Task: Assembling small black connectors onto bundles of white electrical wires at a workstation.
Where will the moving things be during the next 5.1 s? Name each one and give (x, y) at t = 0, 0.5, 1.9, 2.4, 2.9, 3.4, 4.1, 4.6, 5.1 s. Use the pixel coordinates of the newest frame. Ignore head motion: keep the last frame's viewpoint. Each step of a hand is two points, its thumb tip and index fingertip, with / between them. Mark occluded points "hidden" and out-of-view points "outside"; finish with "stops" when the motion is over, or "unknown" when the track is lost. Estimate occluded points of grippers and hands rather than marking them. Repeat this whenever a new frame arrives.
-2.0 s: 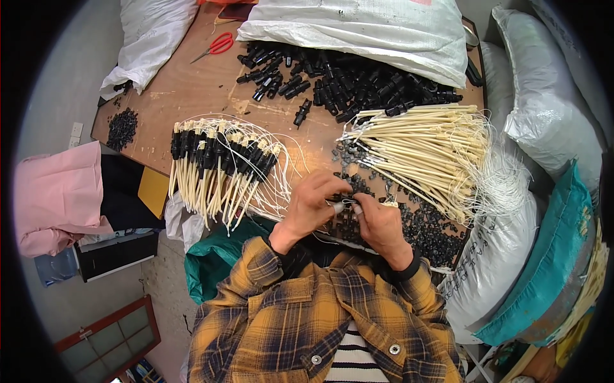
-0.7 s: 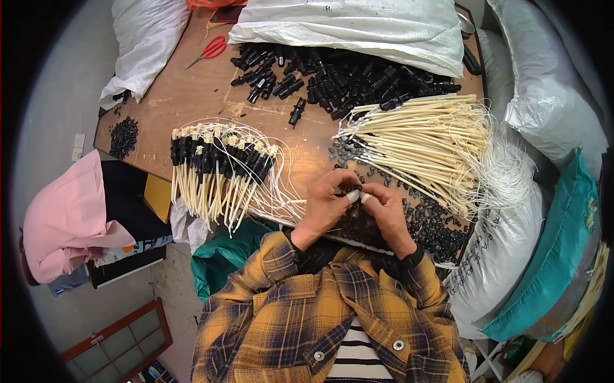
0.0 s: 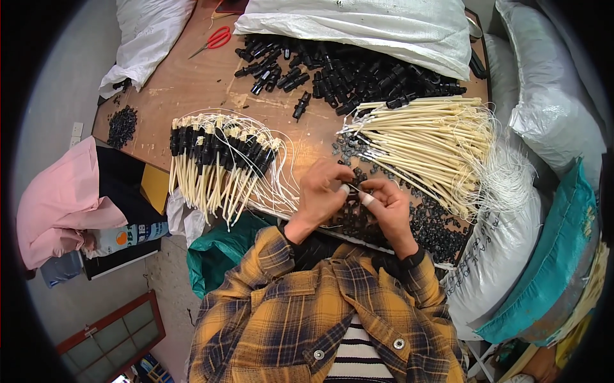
cream rod with black connector and white cord: (351, 195) (347, 192) (349, 186) (351, 186) (353, 190) (353, 190) (366, 194) (352, 188) (349, 188)
left hand: (343, 184)/(349, 163) (346, 197)/(351, 179) (349, 188)/(355, 175) (351, 189)/(356, 180) (350, 192)/(357, 183) (350, 189)/(355, 180) (357, 204)/(371, 182) (352, 199)/(360, 180) (353, 193)/(357, 175)
right hand: (364, 190)/(360, 185) (374, 201)/(363, 187) (360, 196)/(363, 185) (362, 192)/(365, 180) (361, 198)/(361, 191) (363, 196)/(363, 190) (384, 195)/(383, 186) (370, 196)/(370, 183) unknown

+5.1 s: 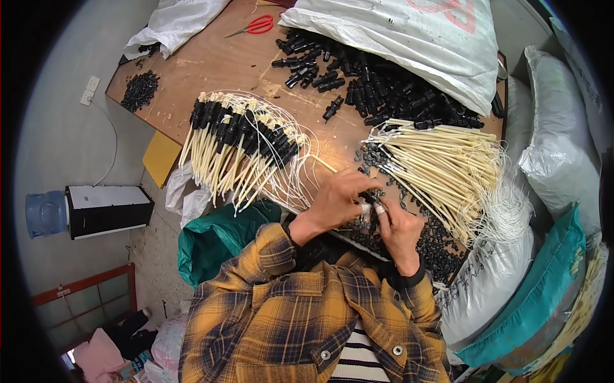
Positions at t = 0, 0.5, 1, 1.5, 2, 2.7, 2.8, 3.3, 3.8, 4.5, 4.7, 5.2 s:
cream rod with black connector and white cord: (366, 195) (369, 200) (362, 199) (344, 192) (307, 198) (305, 201) (305, 200) (310, 195) (309, 197) (243, 191) (229, 172) hidden
left hand: (369, 201)/(377, 185) (366, 203)/(381, 183) (353, 202)/(366, 189) (354, 200)/(353, 196) (314, 202)/(307, 203) (318, 204)/(314, 202) (319, 204)/(315, 202) (320, 205)/(316, 202) (319, 205)/(316, 202) (250, 190)/(249, 175) (233, 172)/(231, 159) (296, 133)/(307, 111)

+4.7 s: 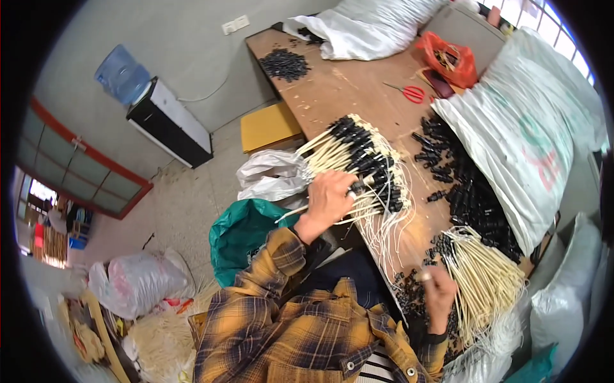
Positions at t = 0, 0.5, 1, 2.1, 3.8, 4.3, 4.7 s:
black tubular connector: (436, 196) (436, 196) (428, 211) (429, 261) (426, 268) (418, 278) (423, 286)
cream rod with white cord: hidden hidden (441, 281) (436, 282) (412, 258) (408, 272) (405, 278)
left hand: (348, 192)/(354, 182) (410, 197)/(426, 187) (425, 202)/(432, 202) (424, 258)/(444, 259) (414, 268)/(430, 267) (414, 279)/(422, 279) (409, 241)/(419, 238)
right hand: (423, 274)/(425, 270) (425, 287)/(429, 281) (452, 308)/(456, 303) (451, 294)/(456, 296) (426, 281)/(429, 277) (416, 284)/(419, 278) (431, 288)/(430, 287)

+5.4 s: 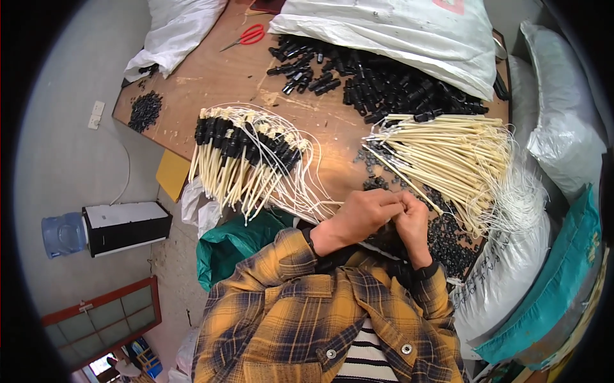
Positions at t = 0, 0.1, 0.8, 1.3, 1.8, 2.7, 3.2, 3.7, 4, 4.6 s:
black tubular connector: (382, 211) (381, 211) (382, 203) (371, 202) (364, 198) hidden hidden hidden hidden hidden
black tubular connector: hidden hidden hidden hidden hidden hidden (330, 115) (346, 138) (347, 158) (341, 159)
cream rod with white cord: (404, 179) (404, 179) (404, 179) (404, 179) (404, 179) (386, 166) (391, 167) (384, 173) (387, 188) (383, 185)
left hand: (388, 207)/(397, 205) (384, 208)/(395, 207) (374, 208)/(391, 186) (366, 207)/(377, 194) (360, 203)/(366, 191) (324, 137)/(330, 110) (334, 132)/(348, 118) (346, 155)/(358, 146) (341, 168)/(357, 155) (335, 165)/(357, 156)
right hand: (392, 202)/(389, 198) (391, 202)/(388, 198) (411, 202)/(402, 195) (394, 216)/(385, 200) (376, 211)/(374, 194) (403, 190)/(409, 180) (423, 191)/(426, 187) (414, 204)/(413, 198) (416, 215)/(415, 207) (414, 212)/(413, 206)

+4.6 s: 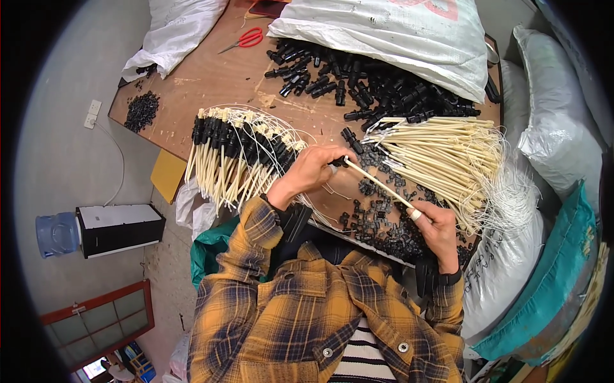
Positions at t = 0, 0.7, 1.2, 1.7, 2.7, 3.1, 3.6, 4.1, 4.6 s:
black tubular connector: (339, 161) (358, 185) (357, 186) (363, 196) (377, 208) (367, 201) (369, 203) (373, 202) (353, 189)
cream rod with white cord: (380, 185) (358, 185) (343, 192) (330, 192) (354, 208) (338, 197) (347, 198) (354, 203) (335, 196)
left hand: (333, 167)/(354, 158) (372, 189)/(373, 178) (352, 195)/(362, 179) (347, 197)/(366, 186) (342, 161)/(349, 152) (376, 196)/(380, 189) (369, 197)/(378, 188) (368, 212)/(382, 196) (346, 195)/(354, 174)
right hand: (410, 212)/(409, 207) (408, 204)/(412, 203) (375, 210)/(377, 200) (377, 204)/(375, 196) (390, 204)/(390, 203) (381, 199)/(377, 195) (378, 198)/(378, 197) (390, 213)/(391, 190) (375, 199)/(380, 192)

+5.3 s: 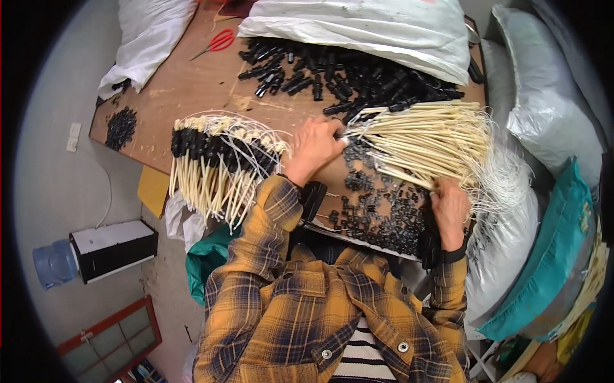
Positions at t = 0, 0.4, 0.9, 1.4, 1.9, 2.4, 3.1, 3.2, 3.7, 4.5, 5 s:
black tubular connector: (337, 132) (331, 155) (331, 156) (371, 195) (347, 181) (351, 189) (359, 205) (366, 200) (375, 198) (373, 196) (367, 195)
cream rod with white cord: (403, 174) (394, 162) (364, 180) (345, 193) (337, 184) (325, 188) (337, 207) (340, 199) (350, 199) (348, 194) (343, 190)
left hand: (337, 139)/(339, 130) (326, 160)/(338, 143) (329, 160)/(339, 150) (372, 204)/(377, 196) (344, 195)/(350, 181) (336, 195)/(353, 180) (344, 178)/(346, 163) (336, 157)/(340, 145) (335, 149)/(341, 141) (338, 166)/(340, 162) (367, 197)/(374, 187)
right hand: (440, 189)/(442, 184) (414, 191)/(413, 178) (398, 200)/(396, 190) (383, 187)/(385, 183) (361, 203)/(361, 192) (366, 198)/(364, 191) (365, 202)/(364, 198) (375, 197)/(372, 193) (386, 193)/(384, 192) (384, 191)/(381, 190) (377, 189)/(378, 186)

